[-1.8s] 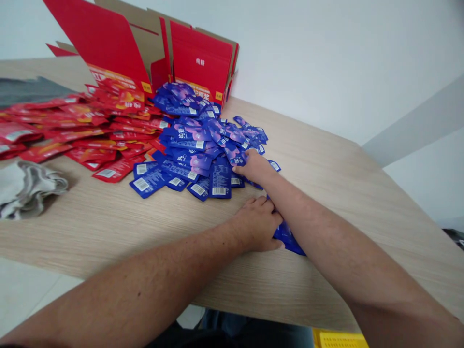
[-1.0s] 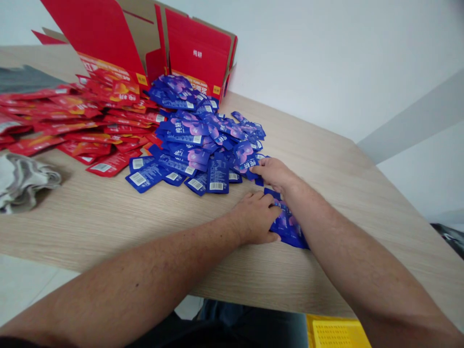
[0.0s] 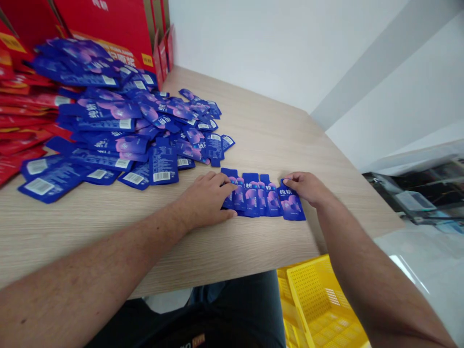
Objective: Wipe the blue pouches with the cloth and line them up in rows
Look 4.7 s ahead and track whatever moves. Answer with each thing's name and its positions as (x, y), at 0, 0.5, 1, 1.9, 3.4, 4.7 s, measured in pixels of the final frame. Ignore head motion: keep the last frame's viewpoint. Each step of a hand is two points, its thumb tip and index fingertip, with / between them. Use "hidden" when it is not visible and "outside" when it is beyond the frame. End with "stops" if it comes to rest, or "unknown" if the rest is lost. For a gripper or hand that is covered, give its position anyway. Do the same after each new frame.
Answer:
blue pouch: hidden hidden (212, 152) (201, 154) hidden (291, 201)
right hand: (280, 181)/(283, 185) (274, 178)/(273, 183) (257, 159)/(255, 157) (203, 155)/(214, 160) unknown

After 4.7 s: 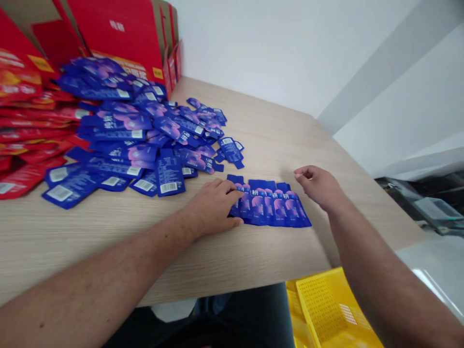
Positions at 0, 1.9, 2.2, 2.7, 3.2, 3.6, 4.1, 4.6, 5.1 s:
blue pouch: hidden (328, 196) (312, 208) (310, 207) stops
blue pouch: (231, 152) (231, 152) (231, 152) (231, 152) (231, 152) (232, 152) (232, 153) (231, 154) (257, 144)
right hand: (294, 175)/(293, 176) (325, 176)/(330, 183) (301, 190)/(308, 194) (297, 188)/(299, 192) (262, 163)/(261, 161) (233, 164)/(242, 154) (241, 165)/(245, 166) (245, 152)/(241, 151) (268, 137)/(264, 132)

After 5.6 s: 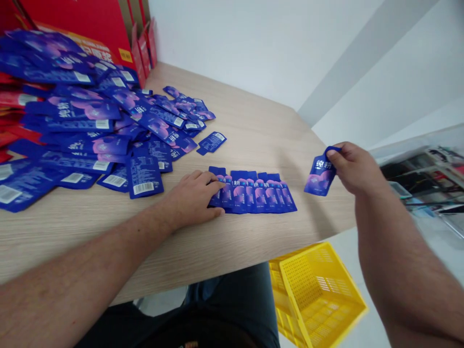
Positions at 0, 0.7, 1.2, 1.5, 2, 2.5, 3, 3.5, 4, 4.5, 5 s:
row of overlapping blue pouches: (251, 192) (251, 192) (251, 192) (251, 192) (248, 191) (250, 189) (256, 177) (261, 156) (255, 136) (248, 126) (247, 125)
blue pouch: (265, 164) (292, 192) (292, 194) (292, 196) hidden hidden hidden hidden hidden hidden hidden
left hand: (221, 208)/(224, 186) (221, 208)/(223, 185) (221, 208)/(223, 185) (221, 209)/(224, 186) (232, 213)/(239, 193) (235, 207)/(241, 190) (251, 192)/(253, 176) (258, 166)/(260, 154) (252, 142)/(253, 133) (243, 132)/(244, 124) (242, 130)/(242, 122)

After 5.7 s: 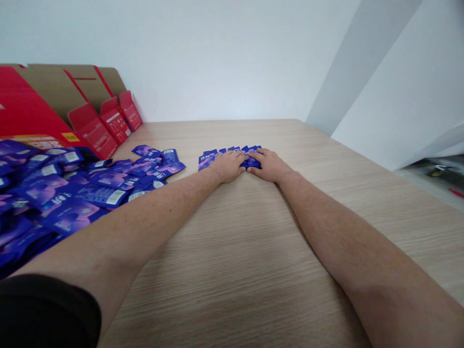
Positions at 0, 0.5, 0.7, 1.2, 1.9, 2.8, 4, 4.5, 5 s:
right hand: (246, 170)/(248, 153) (247, 169)/(249, 153) (247, 169)/(249, 151) (248, 169)/(253, 150) (262, 168)/(264, 145) (260, 169)/(264, 151) (283, 147)/(290, 136) (256, 155)/(257, 153) (244, 155)/(248, 159)

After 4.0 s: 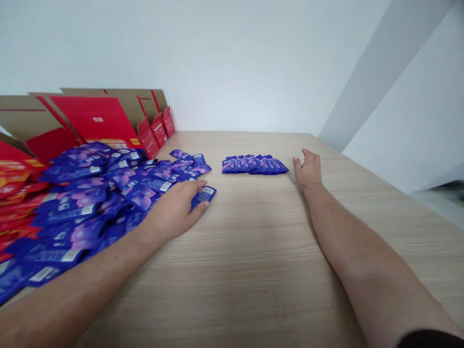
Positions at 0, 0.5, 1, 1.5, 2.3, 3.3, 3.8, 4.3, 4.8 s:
row of overlapping blue pouches: (254, 165) (254, 165) (248, 165) (247, 165) (244, 164) (245, 165) (245, 165) (248, 165) (256, 165)
left hand: (206, 200)/(207, 184) (197, 257)/(209, 252) (196, 255)/(209, 253) (197, 254)/(210, 252) (197, 255)/(210, 252) (250, 183)/(253, 173) (251, 184)/(257, 177) (249, 184)/(256, 174) (228, 165)/(231, 166)
right hand: (294, 158)/(301, 149) (270, 163)/(271, 162) (260, 163)/(263, 166) (258, 165)/(262, 165) (255, 173)/(250, 156) (250, 158)/(247, 159) (251, 159)/(247, 159) (257, 152)/(253, 147) (294, 160)/(290, 160)

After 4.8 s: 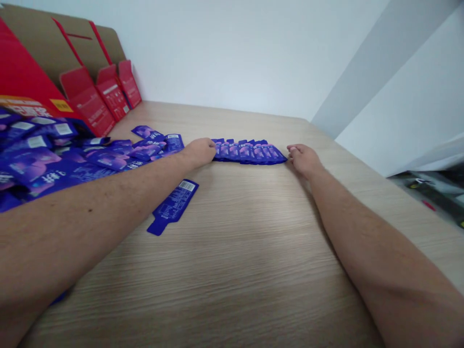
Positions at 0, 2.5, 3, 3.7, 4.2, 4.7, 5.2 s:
blue pouch: (175, 204) (175, 204) (175, 204) (175, 204) (169, 206) (184, 244) (187, 286)
left hand: (212, 151)/(216, 152) (132, 337)/(156, 337) (146, 334)/(170, 327) (154, 330)/(175, 325) (154, 330)/(174, 326) (70, 297)/(93, 273) (34, 313)/(26, 260)
right hand: (291, 148)/(285, 148) (315, 220)/(303, 214) (303, 223)/(297, 217) (238, 223)/(245, 195) (181, 209)/(185, 187) (198, 242)/(207, 213) (225, 259)/(224, 264)

